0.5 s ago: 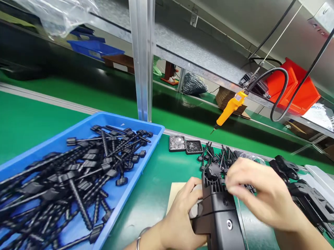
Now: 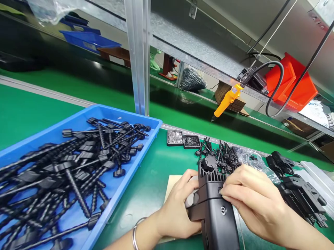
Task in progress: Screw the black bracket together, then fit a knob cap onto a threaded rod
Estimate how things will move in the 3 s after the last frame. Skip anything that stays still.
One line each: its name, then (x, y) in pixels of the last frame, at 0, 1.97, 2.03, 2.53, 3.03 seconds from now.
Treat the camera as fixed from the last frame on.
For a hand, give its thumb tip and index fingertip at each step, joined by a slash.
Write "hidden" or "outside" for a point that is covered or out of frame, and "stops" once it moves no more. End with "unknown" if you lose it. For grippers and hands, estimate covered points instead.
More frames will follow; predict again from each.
black plastic bracket: (215, 207) hidden (215, 175) (216, 205) (216, 205)
right hand: (230, 193)/(222, 201) (189, 134)/(195, 140) (197, 135)/(200, 139) (221, 195)/(226, 199) (218, 196)/(224, 184)

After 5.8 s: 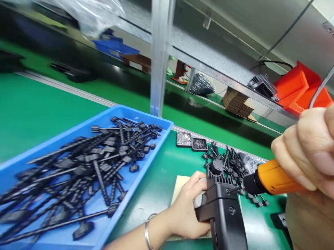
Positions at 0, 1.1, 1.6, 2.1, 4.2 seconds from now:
black plastic bracket: (223, 208) (219, 200) (239, 199) (296, 220) hidden
orange electric screwdriver: hidden (233, 124) (238, 113) stops
small metal washer: (228, 191) (218, 185) (226, 178) hidden hidden
left hand: (210, 216)/(215, 200) (215, 209)/(215, 192) unknown

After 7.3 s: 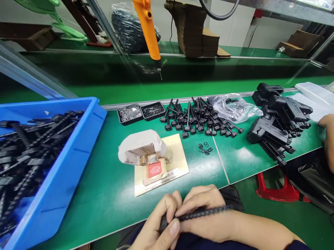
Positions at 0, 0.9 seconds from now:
black threaded rod with knob: (194, 215) (191, 223)
left hand: (169, 215)/(172, 224) (180, 198)/(185, 191)
right hand: (175, 226)/(178, 210) (190, 204)/(183, 191)

